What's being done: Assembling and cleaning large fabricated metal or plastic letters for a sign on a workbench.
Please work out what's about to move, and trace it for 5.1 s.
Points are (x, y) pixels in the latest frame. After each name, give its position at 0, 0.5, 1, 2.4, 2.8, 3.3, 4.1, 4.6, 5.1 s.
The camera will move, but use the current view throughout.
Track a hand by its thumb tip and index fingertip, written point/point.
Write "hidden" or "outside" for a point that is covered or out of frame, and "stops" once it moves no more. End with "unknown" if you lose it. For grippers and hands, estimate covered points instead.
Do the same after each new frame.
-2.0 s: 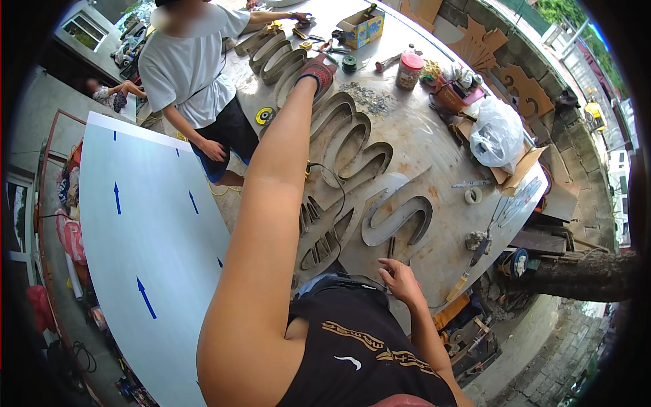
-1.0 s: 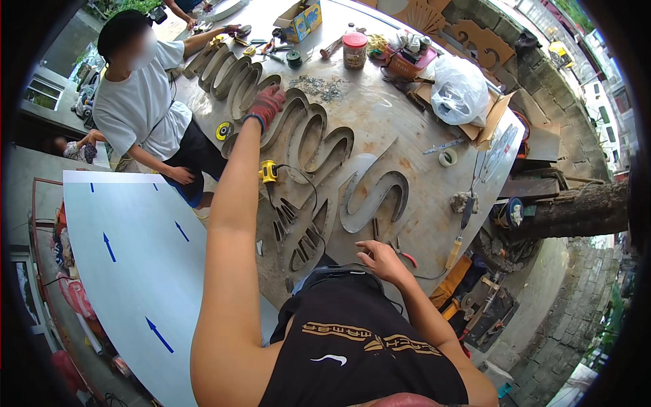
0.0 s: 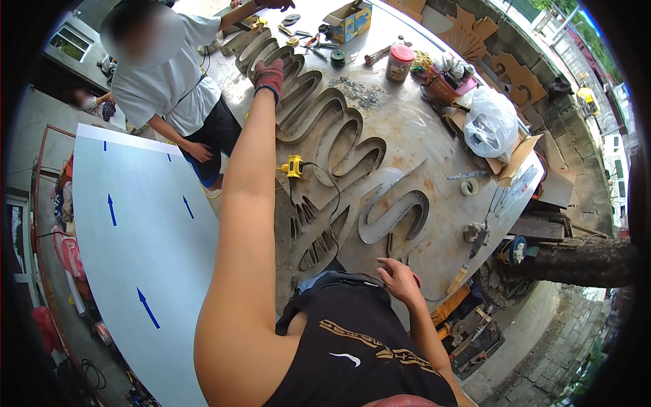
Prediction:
metal try square: hidden (268, 53) (249, 79) (419, 176) (389, 183) (378, 180) (393, 156) (388, 158) (383, 155)
left hand: (280, 58)/(260, 60) (272, 61)/(246, 67) (248, 83)/(248, 81) (381, 185)/(383, 178) (393, 204)/(391, 193) (386, 196)/(388, 187) (395, 182)/(387, 164) (394, 188)/(386, 175) (397, 182)/(383, 176)
right hand: (380, 271)/(380, 260) (376, 262)/(378, 253) (370, 259)/(371, 250) (443, 188)/(444, 182) (424, 189)/(424, 182) (423, 186)/(421, 176) (419, 161)/(420, 155) (418, 165)/(416, 160) (415, 162)/(407, 155)

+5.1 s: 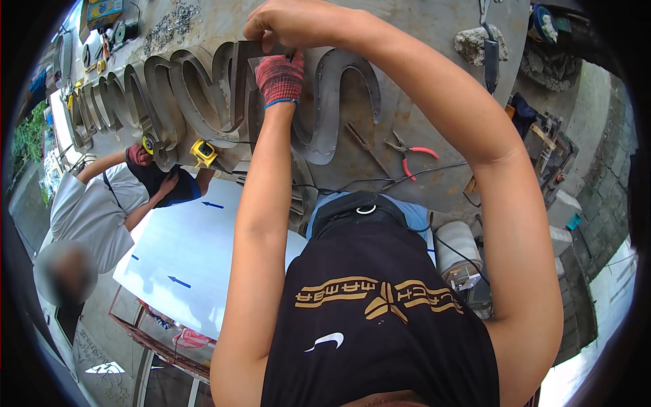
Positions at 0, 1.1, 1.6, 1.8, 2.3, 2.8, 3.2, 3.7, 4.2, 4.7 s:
metal try square: (242, 59) (220, 61) (218, 65) (218, 64) (215, 65) (214, 65) (214, 63) (221, 55) (266, 58) (299, 50)
left hand: (305, 50)/(285, 56) (299, 43)/(279, 44) (303, 47)/(284, 59) (298, 44)/(279, 54) (293, 50)/(274, 58) (293, 46)/(276, 50) (298, 45)/(284, 48) (299, 44)/(282, 49) (296, 50)/(287, 56) (272, 11)/(259, 16)
right hand: (274, 34)/(254, 40) (279, 39)/(266, 40) (293, 43)/(292, 43) (277, 41)/(270, 42) (287, 43)/(281, 45) (302, 43)/(292, 43) (376, 8)/(361, 2) (427, 141)/(424, 133) (367, 29)/(349, 16) (180, 234)/(119, 195)

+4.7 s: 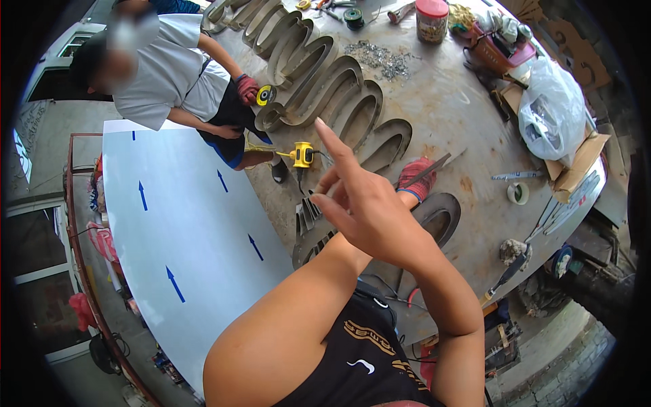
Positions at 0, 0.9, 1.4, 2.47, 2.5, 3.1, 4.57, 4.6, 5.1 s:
metal try square: (427, 171) (428, 174) hidden (431, 148) (429, 147) (397, 125) (430, 167) stops
left hand: (440, 135)/(430, 128) (440, 90)/(436, 84) (434, 119)/(433, 114) (436, 165)/(429, 161) (437, 167)/(429, 162) (424, 161)/(412, 155) (435, 171)/(431, 163) stops
right hand: (323, 202)/(328, 124) (277, 163)/(292, 95) (346, 208)/(337, 156) (468, 267)/(471, 274) (469, 268)/(470, 276) (385, 320)/(390, 318) (400, 250)/(399, 244) (398, 250)/(397, 244) (407, 236)/(406, 229)

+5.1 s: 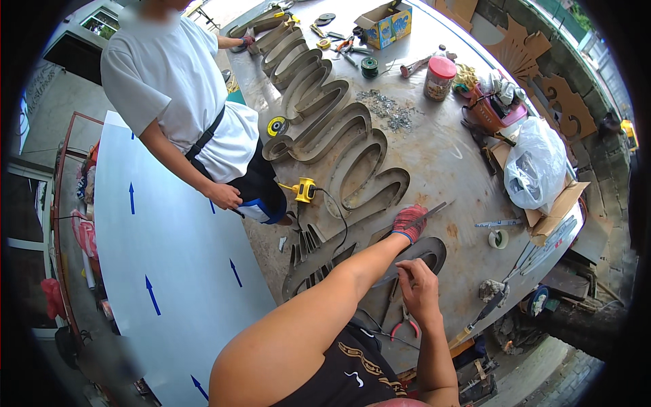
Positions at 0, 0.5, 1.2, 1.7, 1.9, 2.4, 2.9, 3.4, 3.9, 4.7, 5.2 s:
metal try square: (425, 215) (425, 217) (421, 216) (409, 197) (402, 194) (384, 191) (375, 191) (378, 187) (390, 187) stops
orange and black screwdriver: hidden hidden (332, 189) (339, 202) (400, 229) (453, 247) (436, 231) (433, 228) stops
left hand: (422, 217)/(422, 213) (422, 217)/(420, 215) (424, 218)/(418, 215) (423, 216)/(411, 212) (422, 219)/(407, 215) (417, 216)/(411, 212) (416, 217)/(409, 214) (417, 217)/(411, 213) (419, 216)/(413, 211) stops
right hand: (402, 272)/(401, 266) (398, 247)/(396, 240) (340, 221)/(354, 201) (334, 213)/(343, 208) (397, 238)/(405, 230) (453, 255)/(455, 249) (439, 237)/(438, 230) (435, 234)/(437, 231) (438, 230)/(438, 233) stops

